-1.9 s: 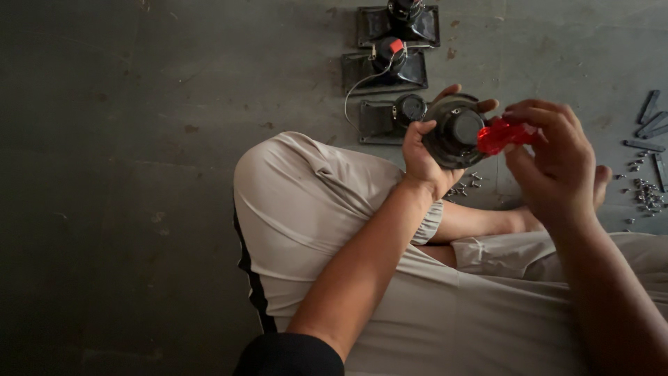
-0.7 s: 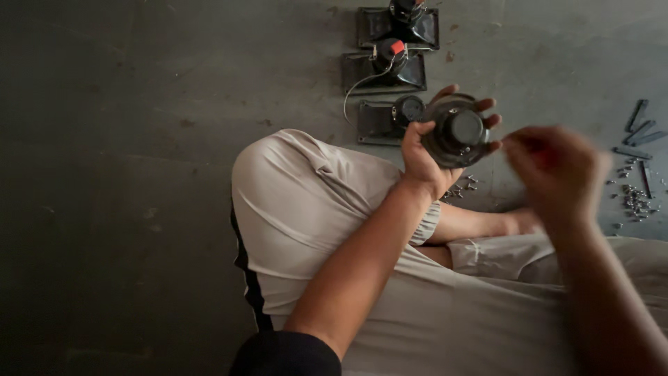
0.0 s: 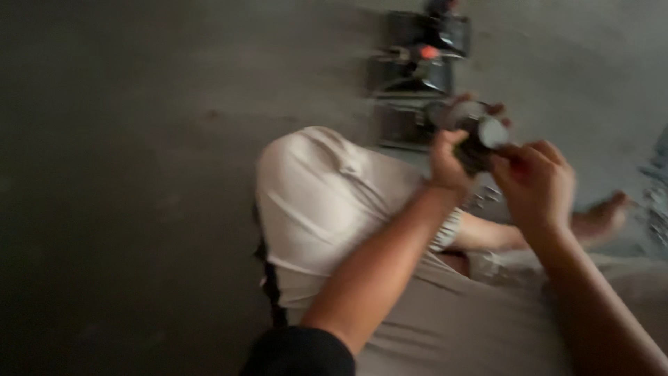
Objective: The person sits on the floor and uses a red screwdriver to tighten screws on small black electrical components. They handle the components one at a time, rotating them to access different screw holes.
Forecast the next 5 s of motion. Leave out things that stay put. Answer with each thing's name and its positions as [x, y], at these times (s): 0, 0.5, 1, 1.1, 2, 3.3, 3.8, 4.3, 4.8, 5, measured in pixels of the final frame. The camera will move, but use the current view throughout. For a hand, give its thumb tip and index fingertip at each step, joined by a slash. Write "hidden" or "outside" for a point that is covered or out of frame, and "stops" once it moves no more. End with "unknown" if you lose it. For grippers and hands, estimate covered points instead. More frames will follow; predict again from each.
red stubby screwdriver: [520, 167] [542, 144] [540, 149] [540, 150] [519, 161] [514, 164] [515, 165] [516, 166] [517, 168] [519, 162]
round black speaker driver: [477, 137] [498, 115] [491, 116] [502, 116] [474, 126] [473, 125] [476, 127] stops
left hand: [459, 134]/[472, 103] [478, 120]/[486, 86] [496, 97]/[495, 80] [469, 110]/[479, 91] [450, 123]/[467, 86] [446, 124]/[464, 88] [450, 124]/[472, 89] [459, 127]/[472, 86] [452, 124]/[470, 90] [451, 121]/[470, 86]
right hand: [500, 161]/[507, 156] [517, 138]/[520, 140] unknown

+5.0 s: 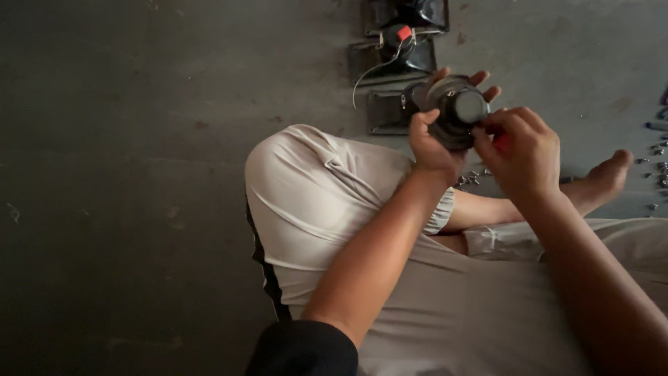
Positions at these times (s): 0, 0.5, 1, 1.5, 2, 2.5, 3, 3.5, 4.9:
red stubby screwdriver: [502, 142] [496, 147] [505, 143] [496, 148] [497, 147] [498, 178] [486, 173] [532, 120] hidden
round black speaker driver: [459, 111] [459, 113] [458, 111] [456, 112] [456, 113] [460, 115] [456, 115] [450, 114] [477, 120]
left hand: [432, 112]/[447, 76] [437, 113]/[450, 78] [440, 114]/[449, 73] [436, 115]/[445, 77] [438, 114]/[447, 77] [447, 120]/[455, 79] [438, 115]/[446, 79] [433, 112]/[442, 81] [460, 87]/[498, 95]
right hand: [478, 131]/[489, 125] [475, 135]/[485, 132] [477, 133]/[484, 132] [481, 134]/[487, 128] [475, 136]/[485, 131] [485, 132]/[478, 140] [478, 133]/[482, 134] [481, 132]/[480, 132] [488, 143]/[491, 135]

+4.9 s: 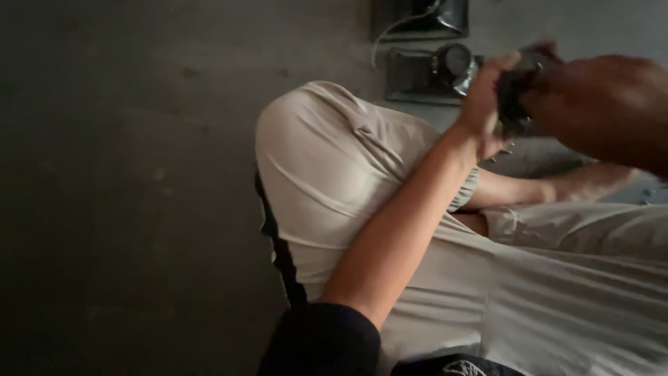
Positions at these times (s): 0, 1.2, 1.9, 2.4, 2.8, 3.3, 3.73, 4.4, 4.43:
red stubby screwdriver: hidden [562, 144] [556, 143] [602, 121] [597, 130] [550, 144] [544, 141] [590, 131] [591, 133]
round black speaker driver: [522, 94] [542, 108] [511, 97] [533, 92] [514, 91] [514, 89] [517, 89] [522, 91] [522, 91]
left hand: [513, 54]/[548, 67] [528, 131]/[567, 87] [494, 92]/[520, 40] [498, 66]/[529, 31] [497, 68]/[521, 33] [501, 86]/[522, 32] [503, 86]/[527, 33] [498, 69]/[533, 44] [499, 68]/[534, 45]
right hand: [546, 122]/[550, 113] [560, 122]/[560, 115] [568, 128]/[559, 114] [645, 109]/[614, 112] [594, 132]/[620, 121] [529, 147]/[571, 123] [530, 148]/[558, 125] [571, 133]/[601, 122] [572, 134]/[601, 123]

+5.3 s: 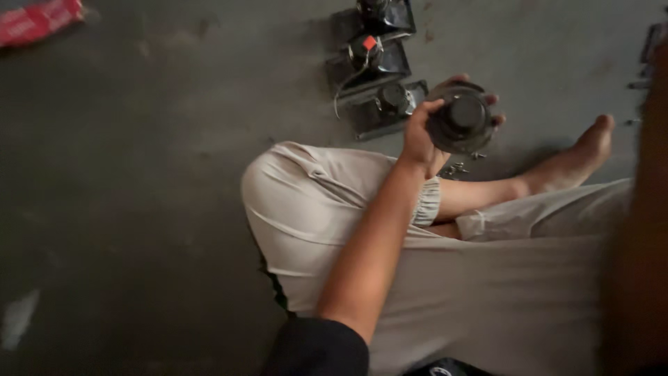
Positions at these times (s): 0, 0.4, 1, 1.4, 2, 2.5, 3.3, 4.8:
red stubby screwdriver: [534, 115] [537, 115] [542, 101] [539, 138] [558, 85] [575, 82] [603, 76] [602, 72]
round black speaker driver: [460, 118] [456, 119] [459, 121] [458, 119] [450, 102] [464, 111] [500, 126] [447, 64]
left hand: [442, 97]/[469, 82] [437, 98]/[467, 80] [439, 100]/[475, 81] [439, 101]/[466, 85] [433, 95]/[448, 49] [433, 77]/[458, 65] [489, 131]/[454, 110] [401, 138]/[408, 85]
right hand: [604, 59]/[625, 37] [526, 123]/[534, 103] [523, 110]/[539, 86] [530, 150]/[527, 133] [552, 98]/[572, 74] [586, 71]/[586, 71] [641, 58]/[631, 62] [611, 67]/[619, 58]

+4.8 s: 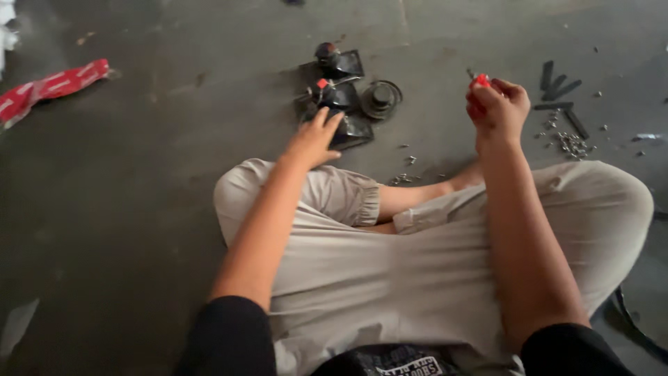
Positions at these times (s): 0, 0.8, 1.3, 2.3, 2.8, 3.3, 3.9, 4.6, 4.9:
red stubby screwdriver: [479, 90] [422, 121] [450, 130] [450, 130] [450, 130] [450, 130] [443, 127] [366, 111] [355, 102]
black rectangular horn tweeter without wire: [342, 131] [370, 145] [380, 147] [375, 149] [375, 149] [375, 149] [376, 149] [383, 146] [383, 145]
left hand: [342, 150]/[342, 108] [355, 151]/[358, 120] [357, 148]/[361, 111] [352, 145]/[357, 113] [353, 146]/[359, 112] [355, 149]/[357, 113] [352, 151]/[357, 116] [355, 151]/[362, 120] [356, 150]/[362, 120]
right hand: [475, 84]/[482, 78] [411, 133]/[411, 120] [391, 119]/[391, 115] [377, 130]/[371, 124] [376, 131]/[375, 125] [383, 129]/[384, 109] [438, 131]/[457, 124] [384, 120]/[382, 105] [372, 110]/[375, 95]

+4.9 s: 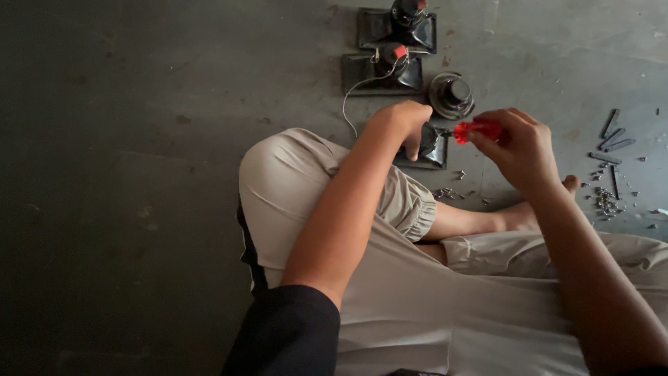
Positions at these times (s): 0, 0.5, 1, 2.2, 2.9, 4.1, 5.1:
red stubby screwdriver: [476, 132] [469, 134] [471, 134] [462, 129] [464, 136] [465, 130] [463, 127]
right hand: [472, 136]/[479, 118] [464, 136]/[472, 120] [467, 135]/[475, 121] [455, 140]/[466, 103] [456, 140]/[470, 113] [460, 144]/[474, 112] [465, 142]/[473, 110]

